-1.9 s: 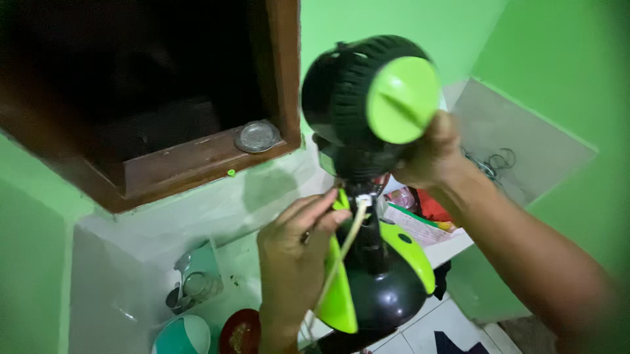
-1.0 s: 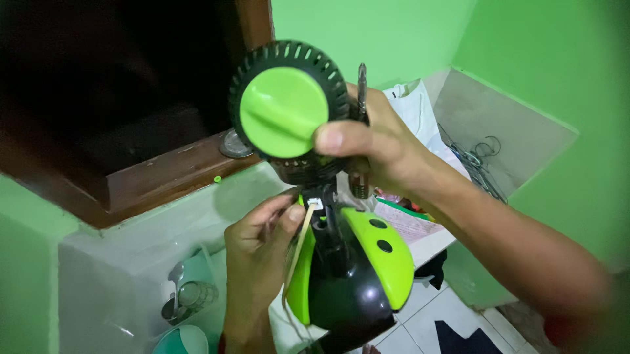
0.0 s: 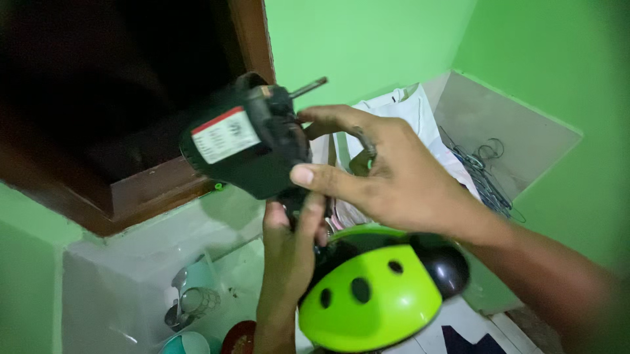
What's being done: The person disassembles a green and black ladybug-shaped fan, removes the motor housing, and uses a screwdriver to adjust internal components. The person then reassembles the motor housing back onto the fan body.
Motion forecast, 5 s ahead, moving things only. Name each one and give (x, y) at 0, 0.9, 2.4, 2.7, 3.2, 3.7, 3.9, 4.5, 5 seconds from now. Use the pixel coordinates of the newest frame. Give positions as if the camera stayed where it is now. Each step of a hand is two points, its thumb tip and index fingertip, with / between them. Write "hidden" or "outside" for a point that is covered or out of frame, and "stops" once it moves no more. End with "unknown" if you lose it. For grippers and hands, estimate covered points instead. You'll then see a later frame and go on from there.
green and black ladybug fan: (330, 251) (326, 257) (321, 254) (325, 258) (319, 259) (324, 261) (324, 259) stops
screwdriver with flag-patterned handle: (367, 146) (347, 225) (355, 179) (357, 196) (373, 189) (373, 180) (378, 185) (380, 184) (369, 180)
bolt with green wing knob: hidden (296, 218) (311, 210) (315, 205) (318, 202) (323, 201) (323, 202) (323, 200) (316, 201)
left hand: (316, 194)/(313, 186) (238, 223)/(298, 173) (265, 193)/(316, 195) (273, 176)/(322, 197) (293, 171)/(321, 191) (295, 170)/(323, 188) (297, 172)/(323, 184) (293, 170)/(322, 185) (284, 173)/(309, 187)
right hand: (304, 176)/(307, 117) (335, 226)/(307, 214) (328, 228)/(326, 209) (333, 214)/(328, 199) (321, 207)/(330, 211) (337, 209)/(336, 196) (328, 196)/(338, 205) (324, 192)/(338, 205) (324, 214)/(323, 198)

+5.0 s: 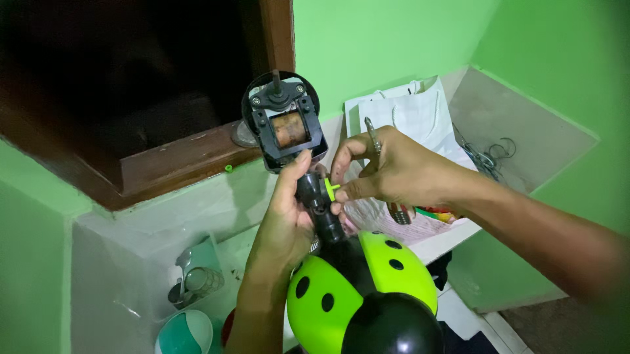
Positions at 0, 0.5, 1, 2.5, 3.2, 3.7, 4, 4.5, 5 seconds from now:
green and black ladybug fan: (335, 244) (332, 243) (335, 240) (325, 236) (323, 236) (316, 237) (312, 236) (314, 239) (321, 239)
screwdriver with flag-patterned handle: (386, 170) (382, 171) (388, 172) (382, 170) (373, 172) (367, 174) (367, 172) (363, 164) (368, 165)
bolt with green wing knob: (331, 189) (329, 189) (325, 186) (322, 187) (321, 189) (315, 190) (312, 191) (317, 189) (320, 181)
left hand: (299, 158)/(324, 174) (295, 156)/(324, 175) (294, 155)/(321, 175) (294, 164)/(315, 174) (294, 165)/(314, 175) (289, 167)/(308, 177) (288, 167)/(303, 178) (289, 162)/(310, 177) (291, 155)/(317, 176)
right hand: (338, 202)/(338, 186) (338, 203)/(335, 189) (338, 188)/(337, 184) (340, 196)/(329, 180) (332, 199)/(328, 187) (323, 197)/(325, 189) (321, 191)/(322, 187) (329, 193)/(324, 183) (327, 189)/(324, 180)

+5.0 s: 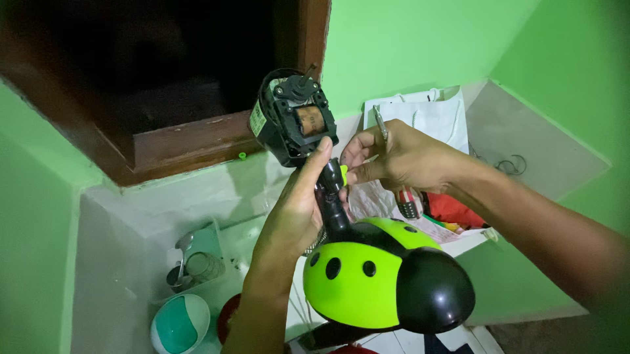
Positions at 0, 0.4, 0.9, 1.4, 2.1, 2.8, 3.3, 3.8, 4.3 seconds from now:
screwdriver with flag-patterned handle: (394, 162) (390, 160) (394, 163) (385, 163) (393, 164) (388, 179) (390, 170) (392, 168) (396, 163)
left hand: (320, 145)/(342, 169) (317, 144)/(335, 160) (316, 143)/(341, 160) (308, 142)/(341, 172) (306, 146)/(330, 171) (297, 146)/(322, 171) (316, 150)/(345, 164) (315, 150)/(342, 164) (317, 145)/(332, 157)
right hand: (350, 183)/(347, 173) (348, 178)/(346, 168) (353, 178)/(348, 167) (346, 180)/(345, 171) (343, 176)/(344, 175) (348, 182)/(344, 171) (349, 167)/(347, 173) (351, 161)/(347, 167) (360, 174)/(358, 164)

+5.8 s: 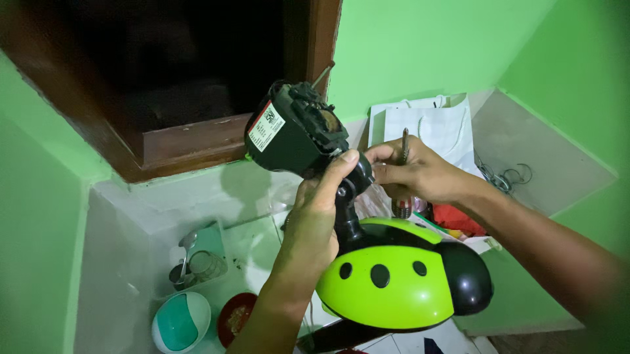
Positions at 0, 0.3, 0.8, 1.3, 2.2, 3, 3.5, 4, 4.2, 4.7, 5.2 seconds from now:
screwdriver with flag-patterned handle: (404, 173) (405, 174) (416, 169) (427, 166) (438, 162) (430, 166) (431, 171) (433, 172) (428, 172) stops
bolt with green wing knob: hidden (369, 179) (372, 179) (367, 171) (382, 176) (384, 173) (381, 180) hidden hidden hidden hidden
left hand: (345, 157)/(368, 169) (336, 151)/(367, 172) (331, 154)/(368, 170) (319, 157)/(356, 169) (340, 158)/(370, 173) (342, 160)/(364, 175) (342, 166)/(362, 173) (350, 172)/(359, 165) (357, 169)/(369, 170) (363, 170)/(375, 167) (306, 148)/(365, 165)
right hand: (371, 174)/(364, 178) (369, 175)/(367, 177) (374, 169)/(369, 167) (376, 175)/(373, 165) (397, 175)/(383, 169) (392, 186)/(386, 171) (392, 189)/(386, 172) (396, 171)/(384, 164) (387, 167)/(382, 167) (382, 169)/(381, 167) (382, 172)/(381, 167)

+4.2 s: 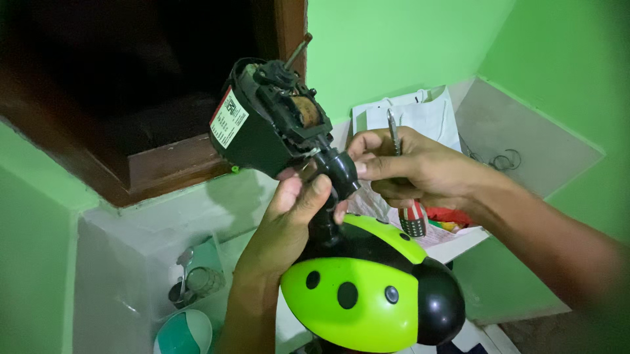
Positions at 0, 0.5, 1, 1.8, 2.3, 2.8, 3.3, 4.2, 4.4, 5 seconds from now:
green and black ladybug fan: (326, 238) (328, 237) (329, 235) (331, 232) (322, 224) (305, 239) (270, 230) (219, 272) (213, 275) (210, 282)
screwdriver with flag-patterned handle: (403, 172) (401, 172) (402, 171) (389, 171) (358, 156) (316, 204) (278, 153) (259, 194) (259, 198) (253, 204)
bolt with green wing knob: hidden hidden hidden (340, 179) hidden hidden hidden (210, 229) (207, 233) (203, 239)
left hand: (327, 176)/(344, 175) (332, 177)/(349, 172) (275, 159)/(338, 169) (289, 159)/(331, 169) (285, 156)/(312, 163) (260, 163)/(279, 159) (218, 185)/(244, 181) (171, 231)/(197, 231) (167, 235)/(192, 236) (163, 242)/(189, 242)
right hand: (360, 171)/(357, 170) (356, 172)/(357, 170) (357, 175)/(356, 170) (343, 170)/(346, 168) (325, 182)/(332, 178) (293, 241)/(305, 218) (260, 179)/(271, 173) (233, 197)/(247, 197) (236, 202)/(244, 199) (239, 206)/(231, 199)

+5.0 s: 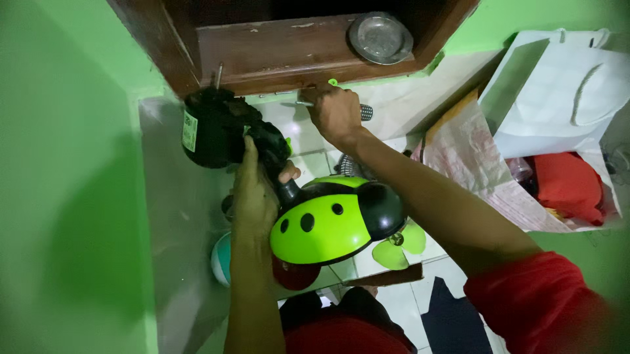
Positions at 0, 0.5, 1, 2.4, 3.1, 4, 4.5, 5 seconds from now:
green and black ladybug fan: (291, 198) (295, 195) (310, 193) (441, 233) (383, 223) (372, 216) (366, 220) (362, 219)
screwdriver with flag-patterned handle: (330, 107) (332, 113) (346, 92) (592, 142) (469, 100) (395, 80) (369, 68) (371, 63)
bolt with green wing knob: (288, 145) (293, 145) (310, 141) (502, 161) (420, 84) (358, 61) (332, 53) (337, 47)
small metal nut: hidden (301, 93) hidden hidden hidden (328, 84) stops
left hand: (244, 138)/(270, 143) (252, 135)/(276, 140) (266, 129)/(291, 137) (353, 138)/(444, 140) (290, 154)/(365, 148) (275, 161)/(343, 144) (278, 163)/(340, 150) (275, 162)/(337, 149)
right hand: (313, 106)/(306, 94) (319, 110)/(305, 91) (312, 97)/(310, 91) (518, 167)/(508, 151) (433, 83)/(432, 82) (369, 63)/(366, 60) (343, 49)/(348, 48) (349, 45)/(355, 52)

